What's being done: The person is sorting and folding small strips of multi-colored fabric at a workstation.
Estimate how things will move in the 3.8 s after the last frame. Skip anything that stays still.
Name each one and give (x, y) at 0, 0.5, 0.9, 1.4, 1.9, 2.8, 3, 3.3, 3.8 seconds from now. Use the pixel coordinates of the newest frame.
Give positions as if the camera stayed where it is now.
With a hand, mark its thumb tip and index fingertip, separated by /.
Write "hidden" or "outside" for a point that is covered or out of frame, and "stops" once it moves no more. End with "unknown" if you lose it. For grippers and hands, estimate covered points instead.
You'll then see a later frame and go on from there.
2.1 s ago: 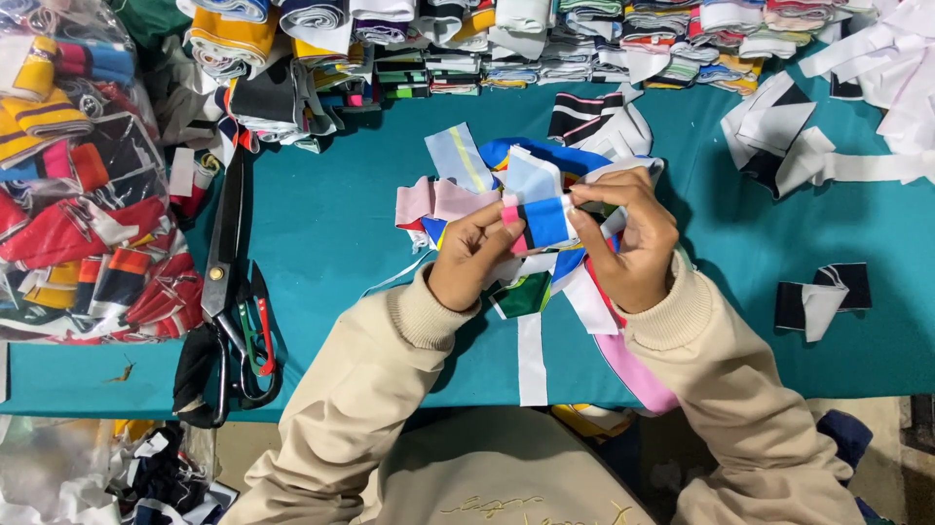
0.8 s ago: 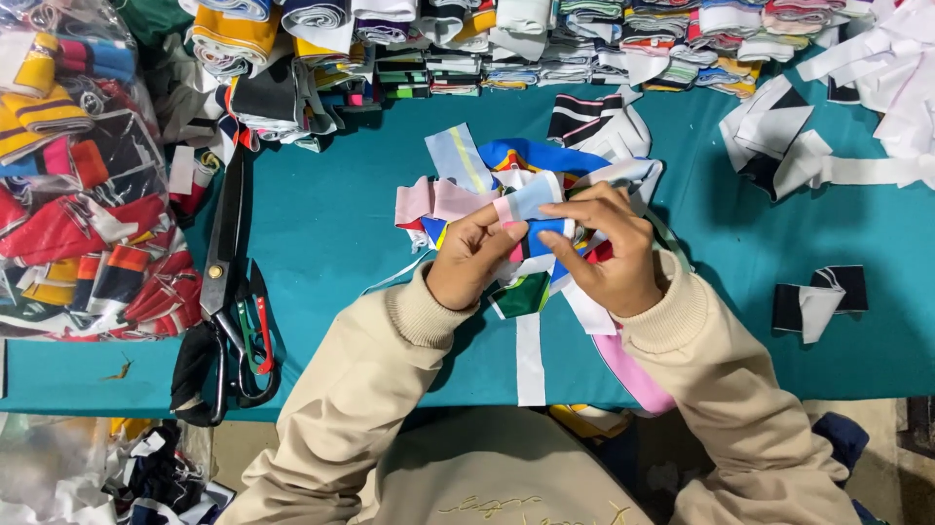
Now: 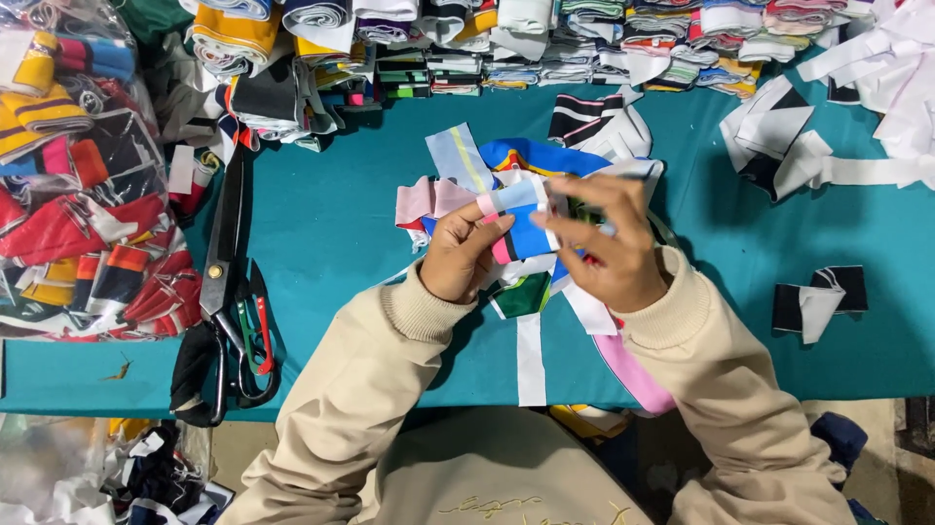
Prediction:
blue, pink and black striped fabric strip: (520, 226) (528, 231) (535, 219) (542, 215) (528, 225) (542, 228) (541, 221) (550, 218) (557, 232)
left hand: (515, 210)/(524, 183) (509, 215)/(523, 184) (531, 224)/(536, 192) (529, 239)/(544, 213) (494, 218)/(515, 181) (538, 248)/(508, 164) (532, 236)/(494, 162) (531, 240)/(513, 166) (540, 242)/(522, 171)
right hand: (555, 221)/(536, 223) (554, 232)/(541, 228) (554, 222)/(550, 200) (557, 222)/(552, 218) (564, 229)/(531, 247) (555, 220)/(555, 213) (564, 215)/(565, 202) (563, 224)/(566, 185) (548, 249)/(546, 211)

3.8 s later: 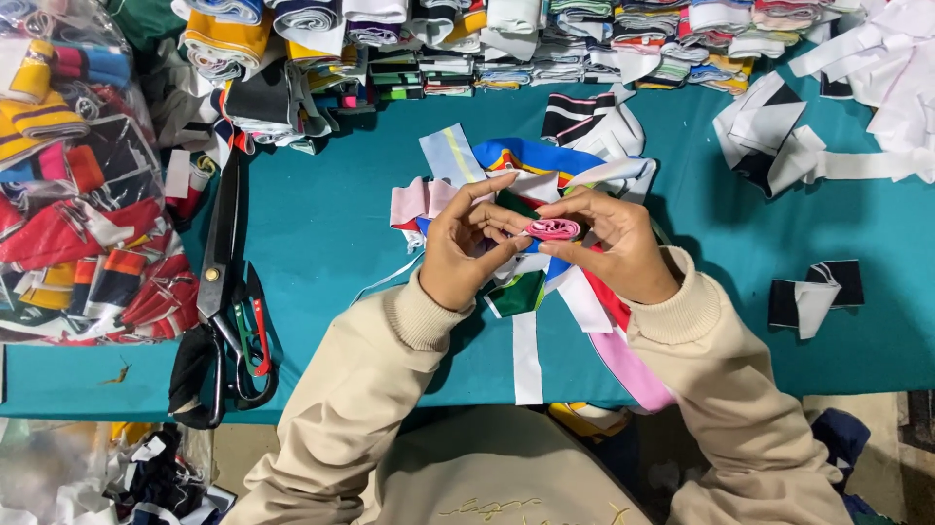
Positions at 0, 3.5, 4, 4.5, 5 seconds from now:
green and lime striped fabric strip: (516, 295) (516, 295) (541, 241) (545, 199) (542, 175)
left hand: (535, 242)/(515, 173) (503, 213)/(515, 187) (518, 233)/(516, 194) (492, 207)/(494, 209) (359, 185)/(375, 174)

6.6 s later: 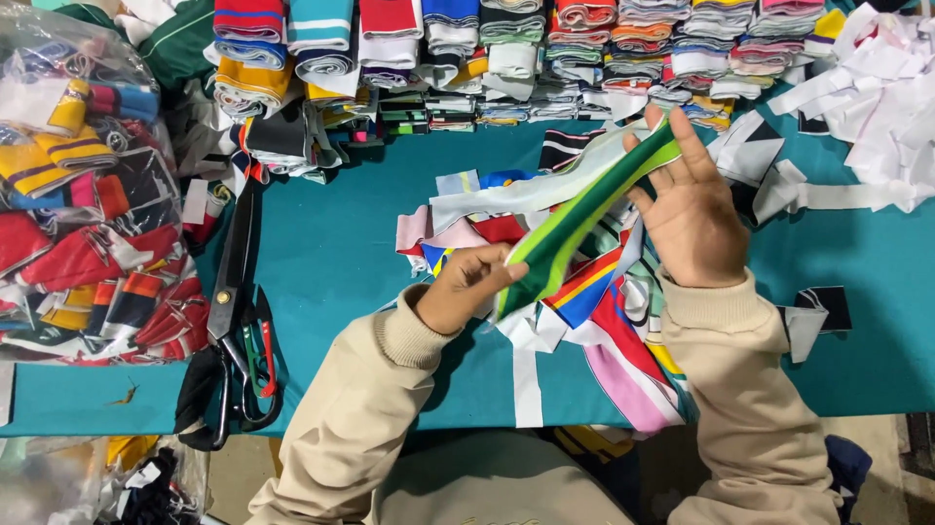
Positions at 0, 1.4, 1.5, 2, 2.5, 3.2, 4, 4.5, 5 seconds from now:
green and lime striped fabric strip: (592, 200) (538, 173) (537, 173) (538, 171) (531, 171) (509, 170) (447, 210) (464, 204) (462, 204)
left hand: (533, 258)/(528, 278) (513, 263)/(524, 241) (513, 262)/(527, 238) (522, 257)/(550, 297) (509, 234)/(535, 226) (472, 219)/(489, 217) (433, 215)/(428, 190) (457, 223)/(440, 223) (485, 235)/(528, 264)
right hand: (708, 194)/(678, 114) (539, 274)/(541, 251) (527, 287)/(528, 255) (556, 287)/(545, 281) (528, 314)/(514, 305) (537, 269)/(520, 274) (557, 249)/(541, 263) (587, 234)/(566, 232) (552, 276)/(539, 277)

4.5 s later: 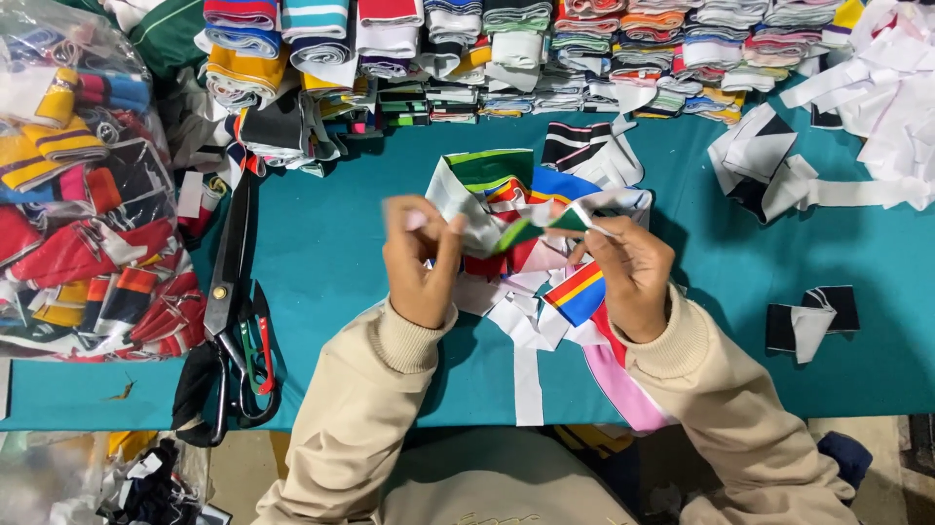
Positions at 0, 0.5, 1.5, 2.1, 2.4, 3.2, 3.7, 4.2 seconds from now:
green and lime striped fabric strip: (465, 197) (462, 197) (462, 211) (467, 215) (471, 215) stops
left hand: (457, 217)/(439, 216) (486, 229)/(530, 259) (506, 236)/(505, 271) (534, 265)/(527, 242) (510, 241)/(509, 231) (509, 248)/(516, 226) (509, 241)/(521, 250) (508, 245)/(520, 243)
right hand: (591, 229)/(569, 226) (555, 272)/(541, 273) (551, 264)/(534, 253) (538, 264)/(531, 249) (557, 246)/(548, 226) (552, 267)/(531, 269) (554, 255)/(540, 248) (545, 259)/(539, 253)

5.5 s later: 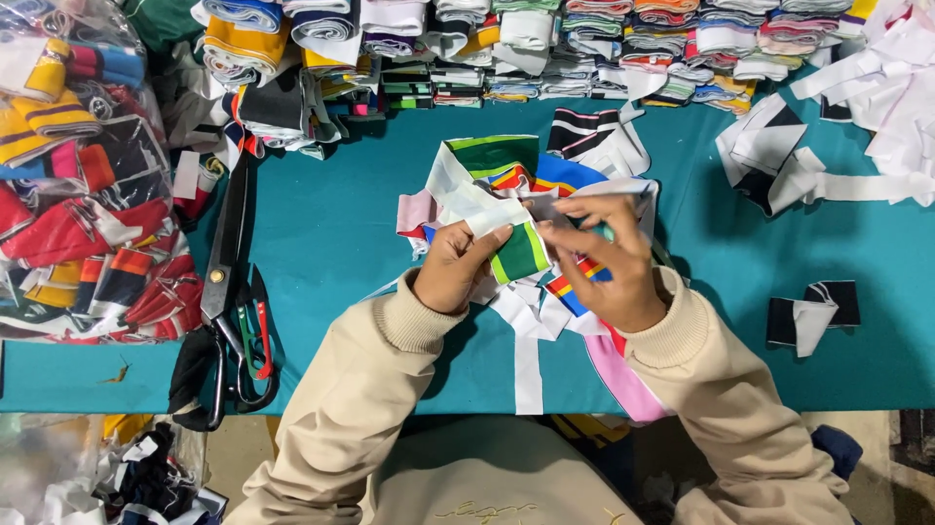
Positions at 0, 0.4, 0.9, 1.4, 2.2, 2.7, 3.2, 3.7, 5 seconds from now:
green and lime striped fabric strip: (482, 209) (484, 209) (491, 209) (488, 210) (488, 210) (491, 210) (497, 210) (502, 216) (506, 219)
left hand: (508, 222)/(518, 210) (513, 222)/(525, 226) (505, 207)/(521, 216) (525, 239)/(532, 237) (511, 231)/(521, 214) (514, 230)/(527, 219) (519, 248)/(526, 243) (519, 247)/(533, 229) (513, 230)/(524, 217)
right hand: (554, 242)/(538, 233) (548, 258)/(529, 261) (562, 258)/(540, 256) (545, 253)/(538, 230) (555, 247)/(538, 242) (557, 257)/(538, 256) (557, 244)/(548, 223) (559, 239)/(553, 221) (559, 244)/(545, 237)

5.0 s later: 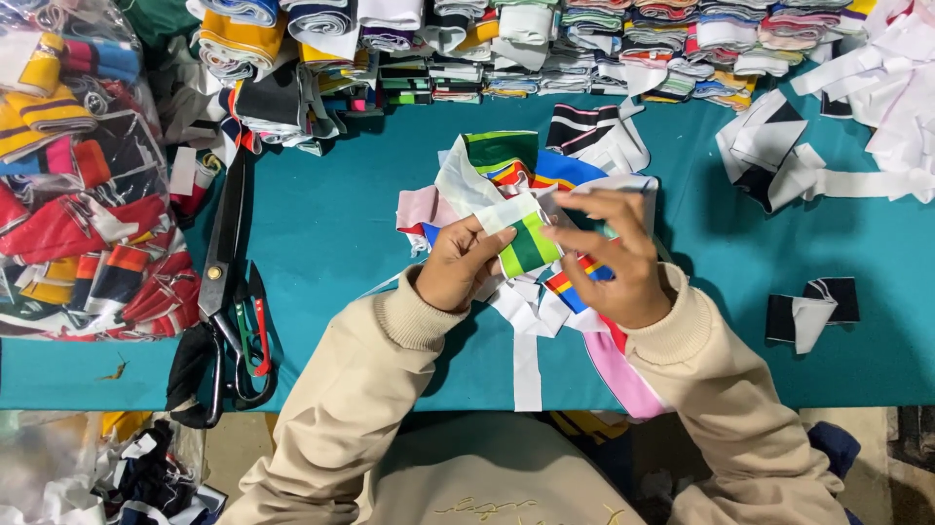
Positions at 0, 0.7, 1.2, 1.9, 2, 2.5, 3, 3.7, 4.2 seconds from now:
green and lime striped fabric strip: (505, 216) (514, 215) (517, 222) (514, 222) (515, 222) (527, 219) (508, 214) (509, 221) (515, 227)
left hand: (513, 227)/(523, 214) (513, 229)/(531, 230) (534, 249)/(534, 225) (520, 233)/(528, 219) (517, 225)/(531, 215) (520, 240)/(534, 215) (506, 220)/(508, 188) (515, 226)/(520, 202) (517, 230)/(529, 218)
right hand: (559, 241)/(545, 234) (557, 245)/(544, 234) (556, 241)/(552, 228) (549, 246)/(533, 251) (549, 249)/(532, 254) (563, 239)/(552, 226) (519, 272)/(537, 189) (527, 257)/(525, 220) (547, 251)/(527, 253)

